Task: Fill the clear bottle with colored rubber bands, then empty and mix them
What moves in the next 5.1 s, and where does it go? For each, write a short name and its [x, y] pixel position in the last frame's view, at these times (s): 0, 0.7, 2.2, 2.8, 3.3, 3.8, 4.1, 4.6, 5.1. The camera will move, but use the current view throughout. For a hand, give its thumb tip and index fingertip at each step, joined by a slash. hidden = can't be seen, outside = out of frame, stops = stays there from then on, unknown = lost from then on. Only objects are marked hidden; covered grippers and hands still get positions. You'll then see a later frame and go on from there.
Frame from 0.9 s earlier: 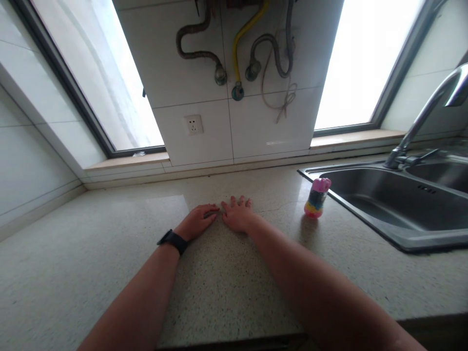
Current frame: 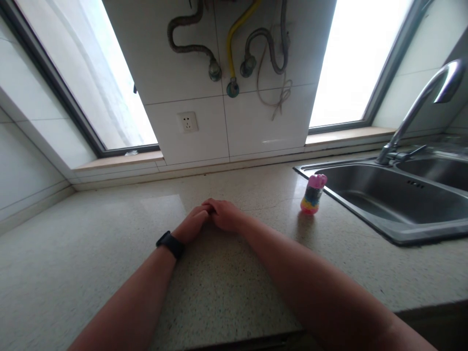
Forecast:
clear bottle of colored rubber bands: [312, 199] [312, 199] hidden [287, 199] [230, 204] [220, 201] [214, 201] stops
pink bottle cap: [317, 181] [317, 181] hidden [300, 181] [243, 186] [243, 195] [238, 196] [233, 197] [233, 197]
left hand: [211, 216]/[224, 210] [217, 207]/[217, 218] [212, 204]/[217, 218] [214, 206]/[220, 218] [225, 226]/[227, 207] [216, 205]/[218, 202] [208, 199]/[210, 201] [200, 194]/[206, 205] [198, 194]/[204, 203]
right hand: [212, 214]/[203, 208] [207, 214]/[201, 214] [298, 171]/[298, 161] [287, 175]/[289, 177] [238, 180]/[238, 185] [237, 188]/[240, 201] [231, 193]/[235, 202] [228, 200]/[230, 197] [231, 190]/[231, 196]

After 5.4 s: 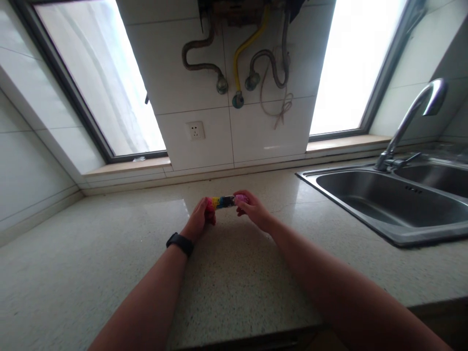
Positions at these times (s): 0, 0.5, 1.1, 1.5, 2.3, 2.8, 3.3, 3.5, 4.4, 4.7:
pink bottle cap: [241, 200] [242, 201] [242, 201] [243, 201] [244, 199] [241, 201] [242, 202] [246, 199] [259, 208] [259, 208]
left hand: [207, 197]/[213, 207] [208, 198]/[214, 207] [223, 219]/[219, 203] [221, 218]/[219, 202] [218, 204]/[219, 202] [213, 201]/[217, 201] [210, 198]/[217, 201] [206, 197]/[213, 200] [221, 205]/[218, 200] [222, 205]/[222, 197]
right hand: [236, 202]/[235, 197] [237, 207]/[237, 202] [236, 200]/[237, 198] [236, 200]/[237, 199] [239, 200]/[241, 195] [237, 199]/[239, 197] [236, 207]/[237, 196] [240, 205]/[240, 193] [229, 216]/[228, 198] [227, 217]/[229, 203]

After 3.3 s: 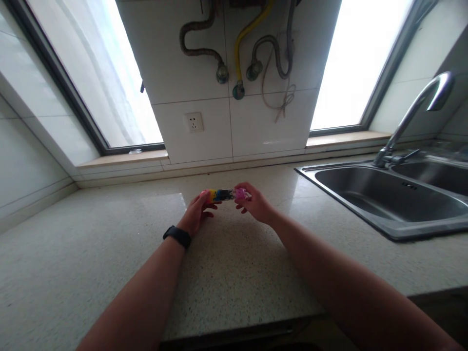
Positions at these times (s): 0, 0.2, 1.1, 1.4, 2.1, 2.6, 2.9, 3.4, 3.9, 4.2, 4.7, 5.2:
clear bottle of colored rubber bands: [217, 196] [212, 193] [220, 198] [229, 195] [230, 192] [229, 194] [230, 192] stops
pink bottle cap: [241, 196] [245, 192] [258, 201] stops
left hand: [209, 192]/[215, 195] [204, 190]/[211, 193] [220, 198]/[217, 194] [221, 199]/[220, 190] [225, 208]/[227, 207] stops
right hand: [235, 200]/[236, 190] [239, 198]/[239, 187] [227, 210]/[227, 192] [226, 211]/[228, 197] [224, 208]/[229, 198] [225, 208]/[230, 199] [225, 208]/[230, 199] [225, 210]/[228, 198] [227, 207]/[231, 195] stops

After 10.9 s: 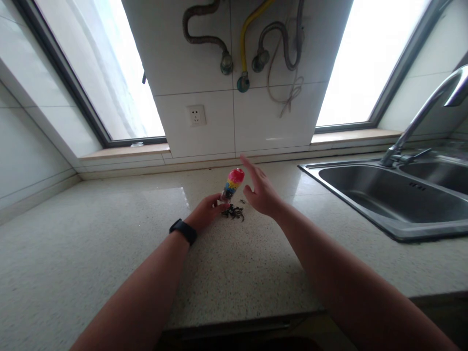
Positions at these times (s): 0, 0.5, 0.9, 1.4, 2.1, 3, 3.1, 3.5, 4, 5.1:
clear bottle of colored rubber bands: [232, 184] [232, 186] [233, 186] [248, 179] [233, 189] [227, 194] [229, 191] [228, 191] [235, 182] [235, 182]
left hand: [229, 205]/[230, 204] [229, 205]/[229, 204] [228, 205]/[228, 203] [228, 201]/[225, 191] [222, 196]/[228, 195] [217, 191]/[223, 200] [217, 191]/[223, 199] [217, 191]/[223, 199] [217, 192]/[225, 196] [217, 192]/[226, 195]
right hand: [249, 188]/[244, 156] [248, 184]/[246, 160] [250, 175]/[254, 156] [244, 181]/[248, 172] [229, 193]/[232, 183] [224, 198]/[227, 187] [224, 198]/[228, 187] [225, 197]/[228, 186] [229, 191]/[234, 182] [231, 191]/[235, 183]

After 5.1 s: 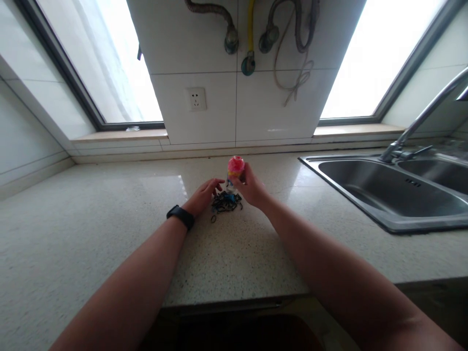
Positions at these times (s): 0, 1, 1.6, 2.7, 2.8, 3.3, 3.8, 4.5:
clear bottle of colored rubber bands: [235, 171] [234, 185] [235, 184] [234, 181] [238, 176] [235, 179] [245, 176] [240, 175]
right hand: [231, 180]/[235, 172] [228, 177]/[228, 176] [227, 177]/[228, 177] [227, 175]/[230, 171] [230, 172]/[232, 168] [227, 176]/[232, 171] [257, 161]/[252, 165] [254, 165]/[250, 169]

